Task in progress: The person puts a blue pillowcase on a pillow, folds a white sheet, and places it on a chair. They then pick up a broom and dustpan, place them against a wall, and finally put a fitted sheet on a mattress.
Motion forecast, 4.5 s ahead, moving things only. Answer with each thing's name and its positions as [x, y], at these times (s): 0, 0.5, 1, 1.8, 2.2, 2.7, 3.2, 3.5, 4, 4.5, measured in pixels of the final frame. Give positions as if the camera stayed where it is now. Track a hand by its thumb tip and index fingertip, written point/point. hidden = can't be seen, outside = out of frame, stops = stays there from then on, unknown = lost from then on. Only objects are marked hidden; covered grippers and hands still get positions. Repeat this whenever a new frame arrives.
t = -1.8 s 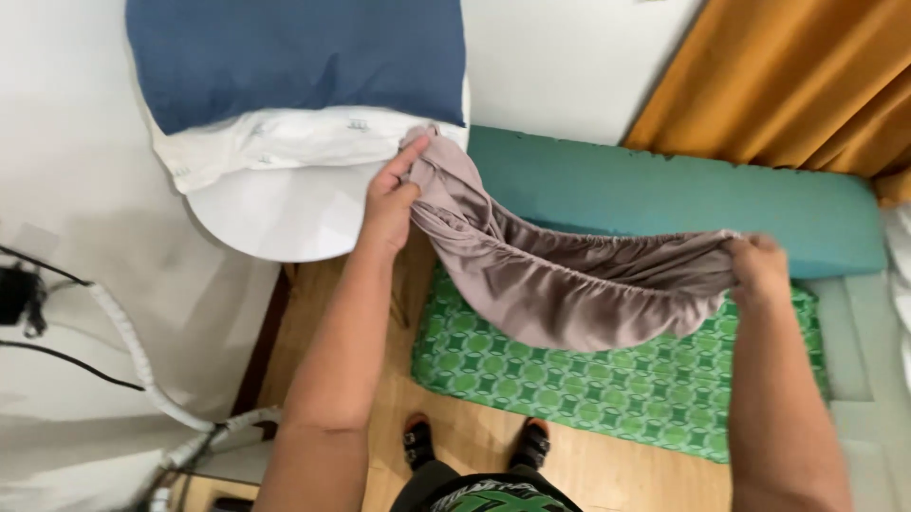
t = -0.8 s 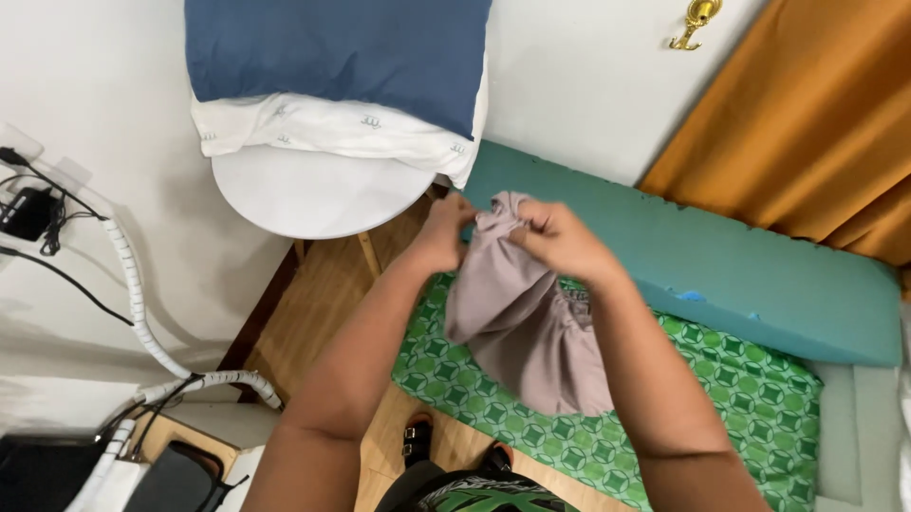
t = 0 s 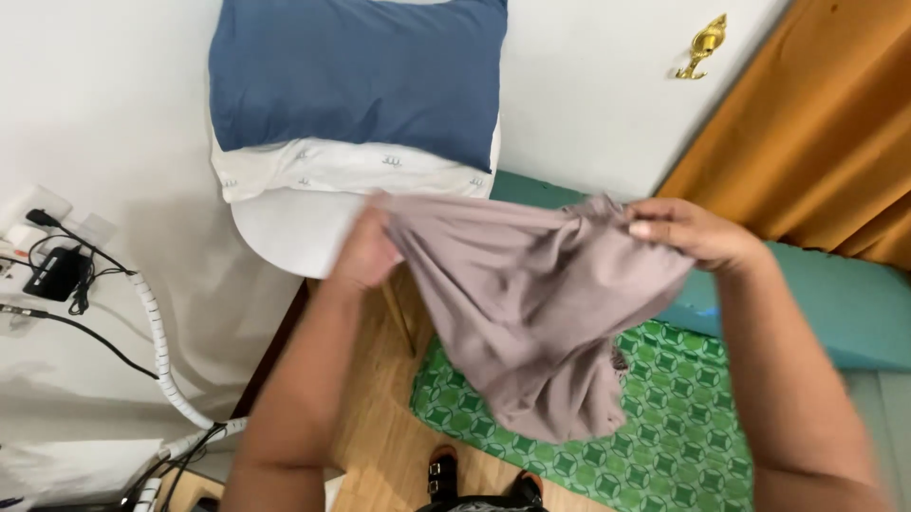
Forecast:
mauve fitted sheet: [538, 302] [525, 323] [565, 293] [530, 279] [624, 256] [481, 320] [450, 257] [396, 268] [377, 361] [373, 382]
left hand: [381, 199]/[400, 188] [491, 248]/[502, 196] [445, 280]/[437, 273] [471, 258]/[469, 243] [395, 284]/[391, 278] [459, 218]/[476, 204] [371, 334]/[352, 314] [235, 293]/[263, 284] [260, 307]/[259, 285] [259, 308]/[267, 293]
right hand: [639, 222]/[621, 222] [601, 191]/[578, 189] [788, 156]/[787, 169] [633, 167]/[621, 153] unknown

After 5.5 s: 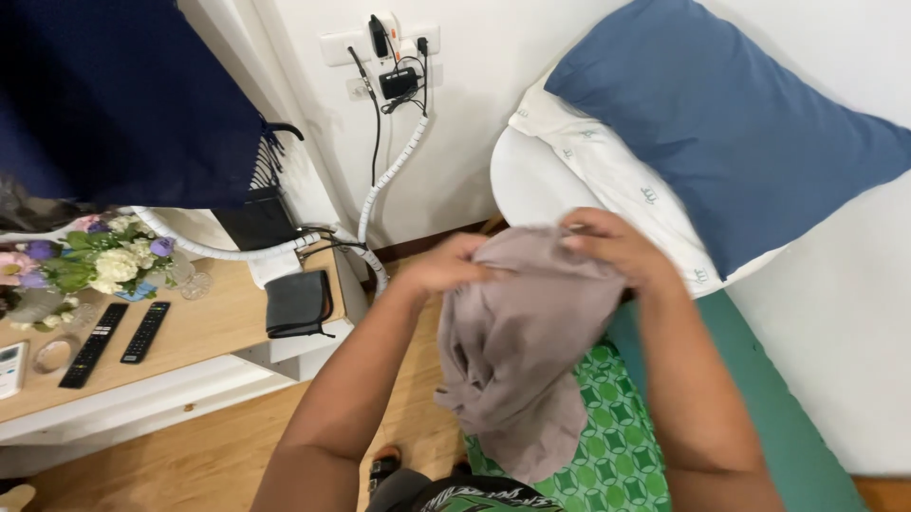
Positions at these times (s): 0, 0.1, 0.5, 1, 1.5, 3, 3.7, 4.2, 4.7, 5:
mauve fitted sheet: [520, 341] [527, 339] [519, 374] [537, 336] [545, 354] [521, 328] [539, 240] [615, 297] [665, 263] [579, 272]
left hand: [504, 282]/[513, 258] [490, 258]/[499, 246] [521, 293]/[516, 273] [433, 318]/[434, 299] [515, 250]/[509, 246] [499, 307]/[513, 258] [557, 178]/[560, 176] [538, 287]/[553, 257] [584, 249]/[584, 246] [581, 190]/[587, 204]
right hand: [567, 248]/[555, 232] [579, 261]/[570, 250] [518, 301]/[520, 268] [651, 213]/[642, 202] [571, 290]/[571, 232] [602, 232]/[603, 227] [541, 335]/[549, 306] [763, 225]/[748, 208] [822, 227]/[836, 208] [636, 327]/[657, 265]

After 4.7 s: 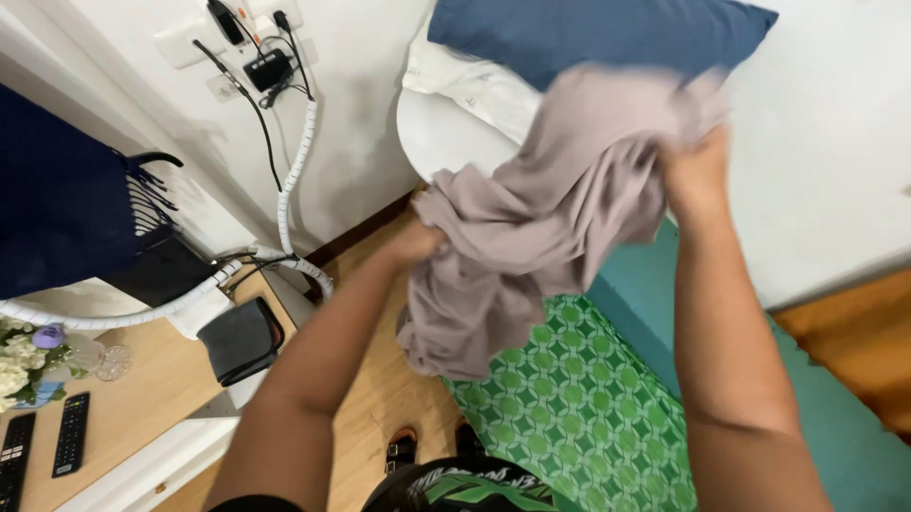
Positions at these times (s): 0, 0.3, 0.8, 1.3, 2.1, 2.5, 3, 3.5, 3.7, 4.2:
mauve fitted sheet: [538, 213] [468, 248] [484, 234] [496, 173] [495, 277] [491, 285] [350, 209] [488, 287] [465, 272] [302, 245]
left hand: [465, 225]/[468, 219] [438, 170]/[452, 180] [419, 204]/[439, 210] [186, 72]/[203, 65] [434, 237]/[430, 169] [513, 210]/[523, 187] [85, 16]/outside [487, 224]/[488, 156] [467, 187]/[474, 163] [45, 67]/[91, 31]
right hand: [646, 141]/[652, 120] [533, 282]/[535, 216] [548, 206]/[555, 167] [773, 93]/[797, 65] [587, 169]/[581, 138] [527, 203]/[522, 165] [543, 319]/[546, 309] [526, 188]/[511, 178] [508, 163]/[494, 171] [508, 308]/[498, 299]

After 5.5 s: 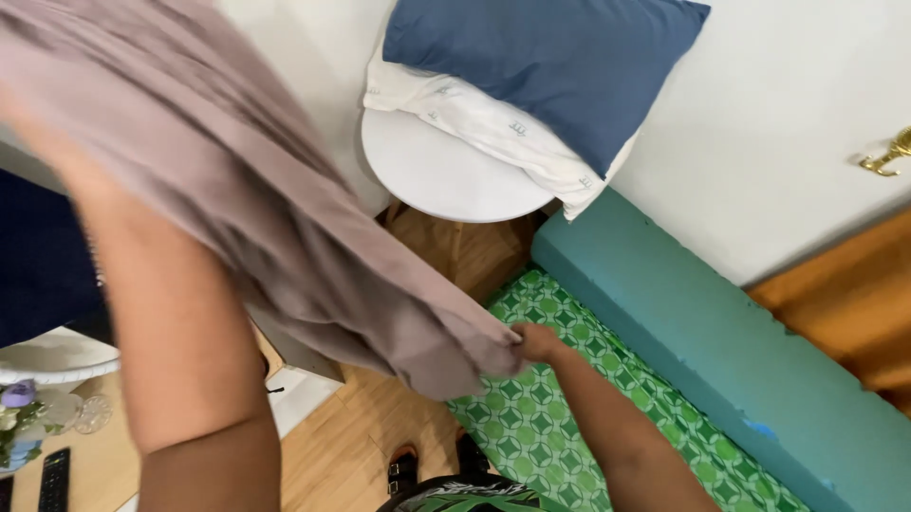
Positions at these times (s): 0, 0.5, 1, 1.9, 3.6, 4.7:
mauve fitted sheet: [278, 213] [444, 222] [582, 243] [538, 321] [803, 357] [734, 395]
left hand: [192, 61]/[224, 44] [196, 63]/[206, 52] [404, 117]/[407, 114] [574, 191]/[592, 183] [615, 205]/[601, 208] [580, 259]/[593, 252]
right hand: [512, 352]/[508, 336] [740, 183]/[728, 170] [895, 201]/[871, 178] [554, 270]/[562, 235] unknown

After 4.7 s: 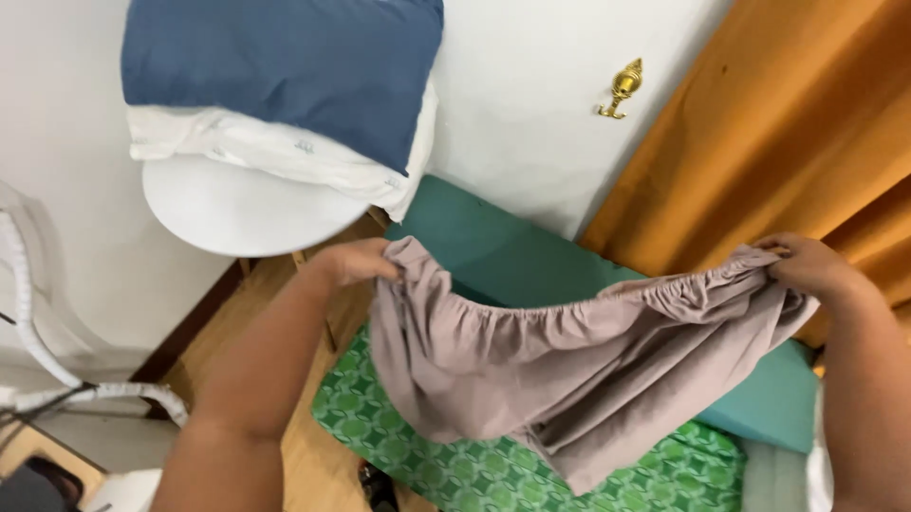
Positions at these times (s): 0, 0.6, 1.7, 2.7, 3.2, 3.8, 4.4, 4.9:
mauve fitted sheet: [569, 363] [544, 348] [549, 326] [558, 285] [555, 289] [546, 252] [559, 253] [561, 255]
left hand: [399, 284]/[416, 269] [370, 289]/[368, 276] [422, 274]/[408, 263] [449, 227]/[438, 213] [422, 240]/[415, 227] [445, 215]/[429, 173] [452, 230]/[451, 203] [450, 221]/[438, 193]
right hand: [764, 271]/[750, 252] [697, 294]/[678, 283] [629, 260]/[616, 274] [537, 253]/[551, 234] [555, 260]/[556, 249] [607, 188]/[621, 174] [513, 253]/[539, 223] [530, 231]/[560, 206]

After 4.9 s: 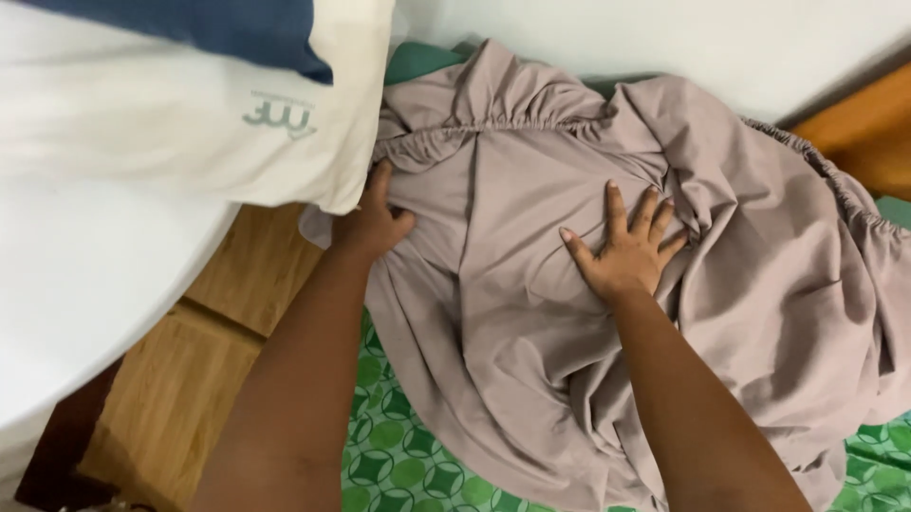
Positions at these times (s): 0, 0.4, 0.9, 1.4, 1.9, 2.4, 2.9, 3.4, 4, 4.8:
mauve fitted sheet: [619, 284] [615, 296] [591, 290] [597, 295] [616, 293] [622, 303] [631, 273] [607, 259] [595, 249] [596, 254]
left hand: [410, 212]/[382, 156] [357, 231]/[306, 194] [357, 277]/[353, 270] [319, 268]/[319, 250] [418, 235]/[389, 199] [413, 138]/[391, 114] [400, 38]/[375, 61] [452, 99]/[419, 69] [386, 116]/[362, 113] [387, 57]/[345, 32]
right hand: [561, 236]/[614, 183] [560, 245]/[613, 188] [555, 243]/[608, 187] [560, 247]/[614, 193] [559, 250]/[615, 200] [537, 264]/[591, 212] [532, 262]/[589, 205] [526, 263]/[576, 203] stops

